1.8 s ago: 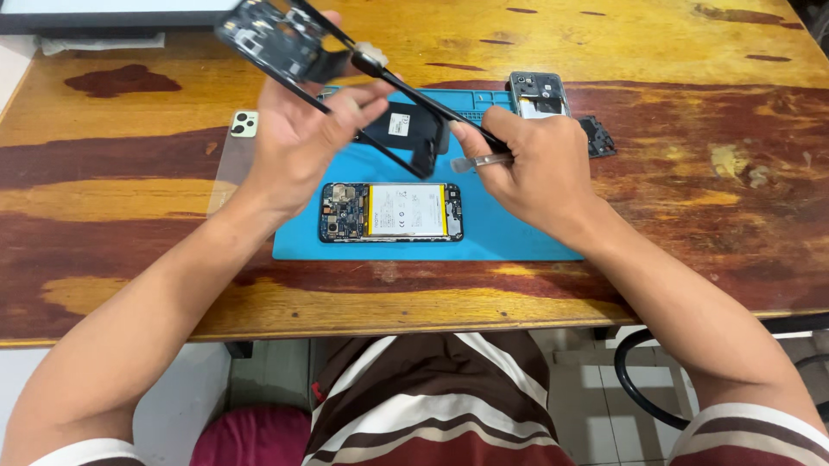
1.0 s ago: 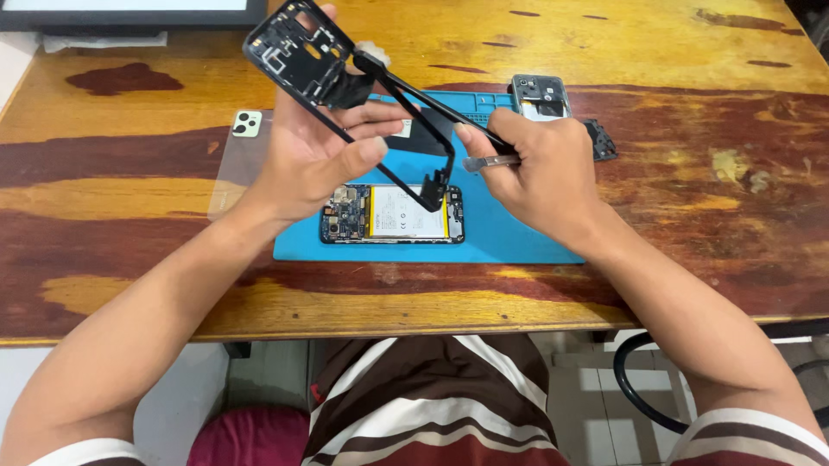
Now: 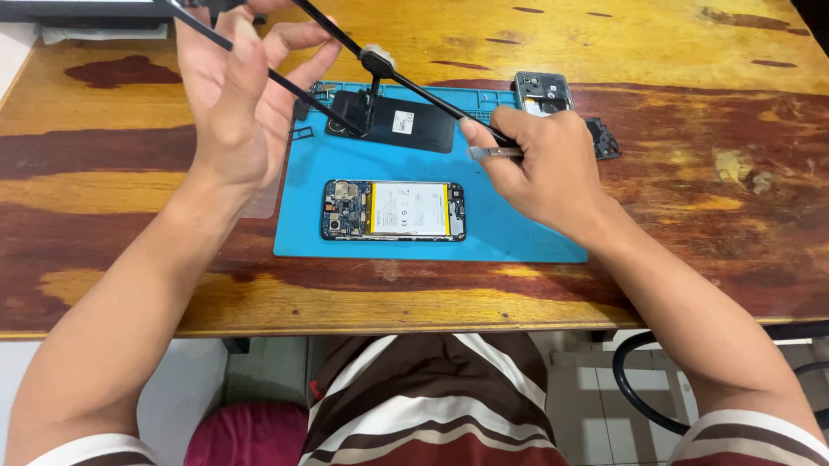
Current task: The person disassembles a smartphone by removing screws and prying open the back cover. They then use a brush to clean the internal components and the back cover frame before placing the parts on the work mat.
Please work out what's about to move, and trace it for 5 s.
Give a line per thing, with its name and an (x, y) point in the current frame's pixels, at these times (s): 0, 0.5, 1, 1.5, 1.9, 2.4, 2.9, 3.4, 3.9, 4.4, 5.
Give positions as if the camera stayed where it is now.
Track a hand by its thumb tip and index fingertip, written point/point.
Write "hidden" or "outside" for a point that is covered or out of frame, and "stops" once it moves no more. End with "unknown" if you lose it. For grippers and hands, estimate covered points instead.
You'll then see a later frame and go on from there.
black phone midframe: (275, 49) (269, 34) (338, 64) (395, 106) (410, 126) (418, 131) (410, 119) (409, 130) (394, 116) (395, 117) (402, 128)
black cleaning brush: (446, 107) (419, 146) (424, 178) (423, 191) (468, 123) (518, 59) (480, 95) (510, 75) (507, 64) (505, 68) (465, 106)
flat metal pry tool: (510, 153) (502, 168) (512, 180) (491, 209) (560, 171) (604, 125) (562, 129) (583, 109) (584, 99) (577, 106) (547, 138)
left hand: (243, 42)/outside (176, 36)/(281, 10) (238, 39)/(344, 23) (332, 71)/(413, 70) (363, 87)/(439, 105) (372, 94)/(440, 88) (355, 80)/(423, 70) (364, 85)/(434, 87) (346, 73)/(418, 61) (346, 74)/(422, 65) (351, 88)/(424, 92)
right hand: (467, 134)/(507, 158) (456, 155)/(489, 171) (457, 179)/(517, 193) (440, 207)/(494, 195) (490, 143)/(546, 144) (540, 85)/(583, 129) (508, 102)/(555, 140) (523, 90)/(574, 129) (531, 80)/(576, 120) (520, 81)/(563, 127) (492, 120)/(546, 153)

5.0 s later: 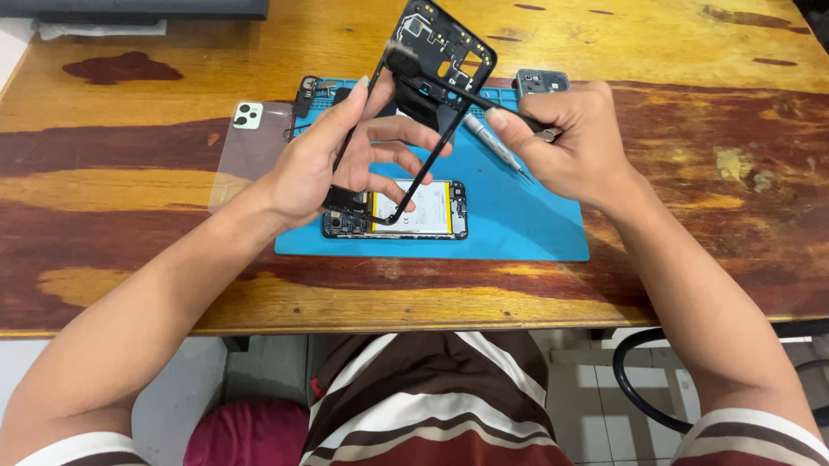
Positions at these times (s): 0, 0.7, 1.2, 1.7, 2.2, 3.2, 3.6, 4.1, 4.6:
black phone midframe: (404, 123) (365, 72) (368, 76) (371, 108) (352, 69) (344, 116) (335, 115) stops
black cleaning brush: (474, 98) (446, 129) (467, 130) (472, 149) (465, 139) stops
flat metal pry tool: (549, 135) (511, 132) (515, 129) (517, 127) (498, 132) (501, 134) (502, 135) (484, 143) (481, 144)
opened phone with exposed battery and circuit board: (395, 210) (395, 210) (395, 210) (395, 210) (395, 210) (395, 210) (392, 220) (381, 219) (380, 219)
left hand: (352, 82)/(425, 87) (357, 66)/(348, 10) (391, 111)/(356, 16) (382, 153)/(395, 79) (383, 112)/(348, 37) (354, 89)/(291, 62) (418, 258)/(446, 181) (414, 237)/(414, 178) (426, 240)/(419, 185)
right hand: (493, 115)/(548, 150) (482, 138)/(519, 150) (487, 139)/(522, 145) (495, 138)/(518, 133) (486, 141)/(495, 129) (477, 126)/(485, 139) (476, 133)/(480, 150) (458, 153)/(464, 165) (453, 154)/(464, 168)

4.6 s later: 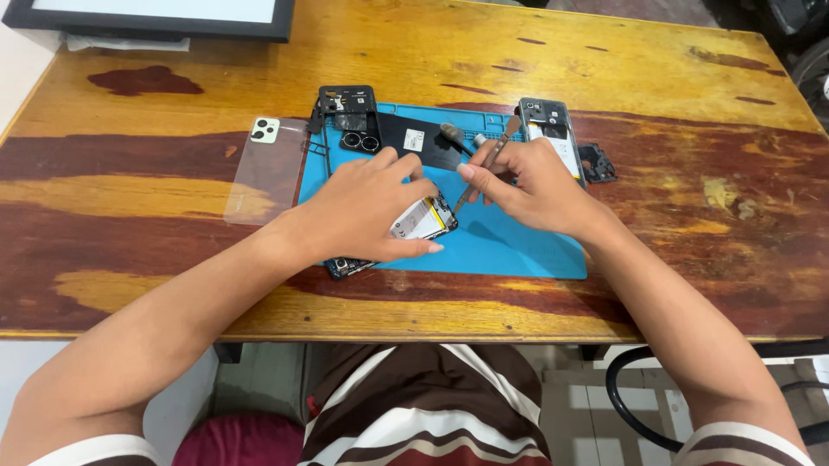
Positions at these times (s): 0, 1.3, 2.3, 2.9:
black cleaning brush: (473, 154) (473, 154) (473, 154) (510, 166)
flat metal pry tool: (488, 163) (490, 146) (519, 130) (510, 159)
small phone speaker module: (444, 212) (446, 211) (443, 184) (425, 190)
left hand: (434, 252)/(428, 200) (439, 238)/(433, 195) (443, 208)/(453, 155) (417, 213)/(438, 169)
right hand: (462, 171)/(471, 186) (474, 142)/(472, 169) (509, 135)/(516, 141) (508, 188)/(517, 173)

